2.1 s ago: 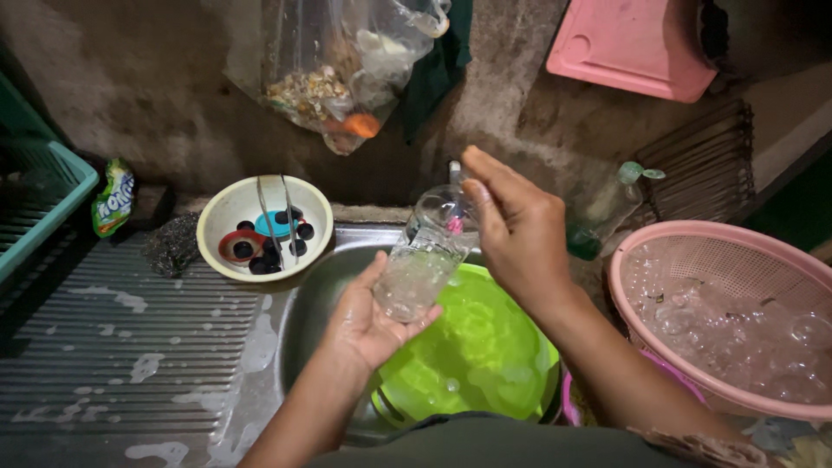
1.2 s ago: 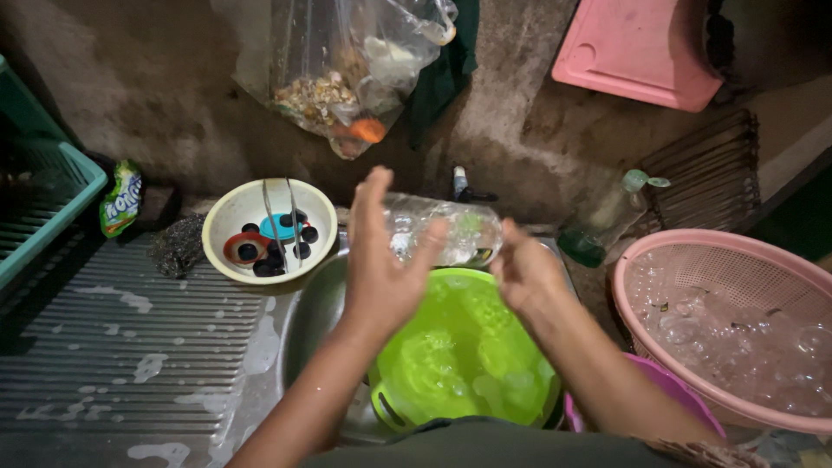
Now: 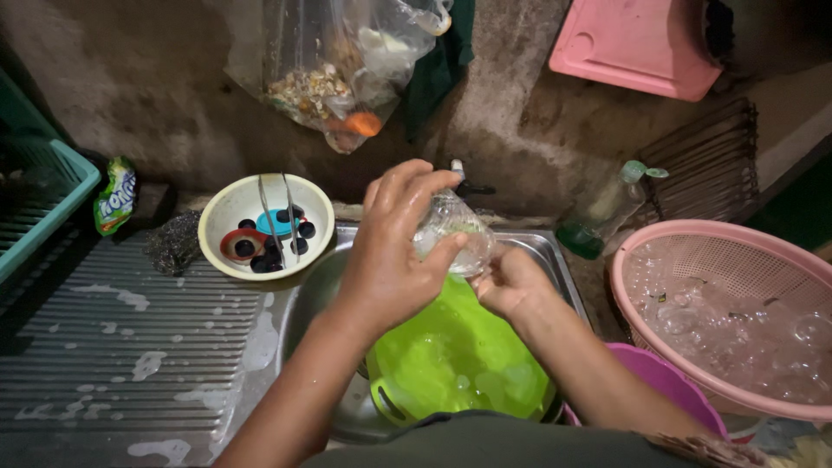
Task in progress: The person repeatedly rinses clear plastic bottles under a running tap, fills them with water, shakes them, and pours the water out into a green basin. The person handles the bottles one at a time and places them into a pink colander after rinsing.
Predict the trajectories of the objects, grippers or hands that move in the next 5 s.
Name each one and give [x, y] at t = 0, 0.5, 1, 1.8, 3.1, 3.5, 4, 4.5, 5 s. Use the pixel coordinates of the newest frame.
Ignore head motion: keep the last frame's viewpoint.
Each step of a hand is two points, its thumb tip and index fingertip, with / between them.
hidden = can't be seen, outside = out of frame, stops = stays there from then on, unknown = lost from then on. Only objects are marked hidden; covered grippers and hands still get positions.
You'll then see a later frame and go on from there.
clear plastic bottle: [449, 230] [432, 225] [423, 209] [434, 230] [432, 225] [422, 233] [409, 193] [423, 221] [412, 262]
left hand: [457, 238]/[445, 177] [355, 230]/[411, 241] [350, 199]/[370, 199] [358, 207]/[387, 207] [389, 189]/[367, 176] [371, 240]/[421, 247] [381, 190]/[352, 151] [392, 189]/[372, 159] [390, 266]/[419, 264]
right hand: [484, 240]/[468, 233] [500, 152]/[498, 129] [515, 166]/[506, 153] [508, 170]/[501, 162] [502, 203]/[489, 195] [473, 161]/[460, 132] [503, 178]/[483, 176] [490, 206]/[478, 203] [419, 194]/[412, 168]

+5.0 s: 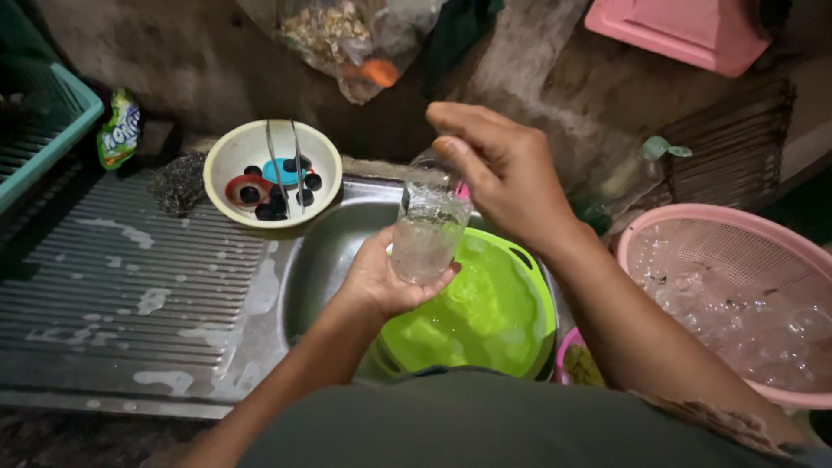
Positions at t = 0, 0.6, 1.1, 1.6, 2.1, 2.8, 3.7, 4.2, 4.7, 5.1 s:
clear plastic bottle: [430, 218] [434, 169] [449, 178] [450, 194] [463, 216] [524, 241] [517, 188] [495, 210] [523, 236] [498, 223]
left hand: [404, 223]/[434, 224] [436, 152]/[407, 104] [408, 139]/[378, 128] [391, 190]/[422, 197] [477, 196]/[439, 157] [459, 259]/[496, 255] [468, 154]/[477, 181] [445, 226]/[487, 229] [550, 158]/[543, 85] [420, 161]/[425, 167]
right hand: [450, 144]/[444, 115] [489, 189]/[472, 177] [523, 151]/[514, 138] [522, 117]/[520, 98] [513, 240]/[497, 224] [568, 203]/[606, 126] [584, 153]/[565, 154] [518, 236]/[531, 152] [499, 276]/[503, 201] [553, 216]/[537, 186]

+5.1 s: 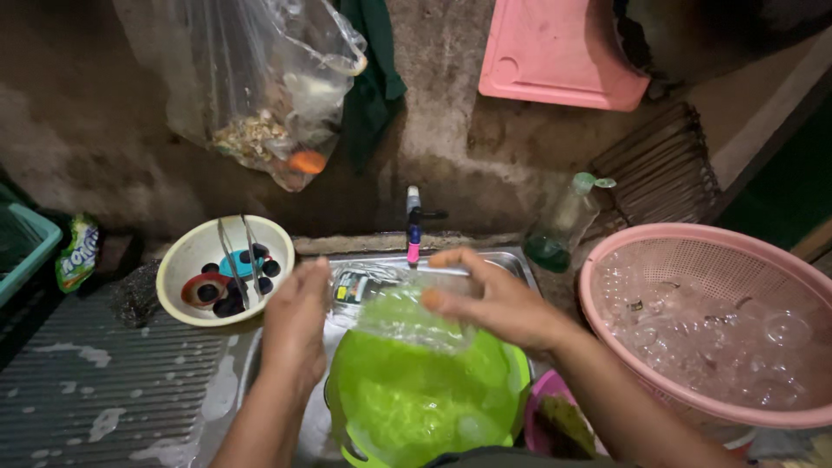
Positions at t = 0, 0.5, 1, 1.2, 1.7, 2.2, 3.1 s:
clear plastic bottle: [400, 307] [379, 272] [401, 281] [401, 256] [389, 248] [408, 272] [388, 245]
left hand: [323, 261]/[337, 263] [293, 275]/[297, 277] [385, 262]/[343, 206] [338, 262]/[306, 250] [293, 260]/[314, 252] [407, 261]/[367, 197] [290, 253]/[286, 240]
right hand: [426, 299]/[425, 267] [442, 248]/[438, 234] [454, 277]/[424, 293] [469, 240]/[455, 248] [451, 233]/[457, 213] [449, 274]/[412, 289] [465, 227]/[458, 219]

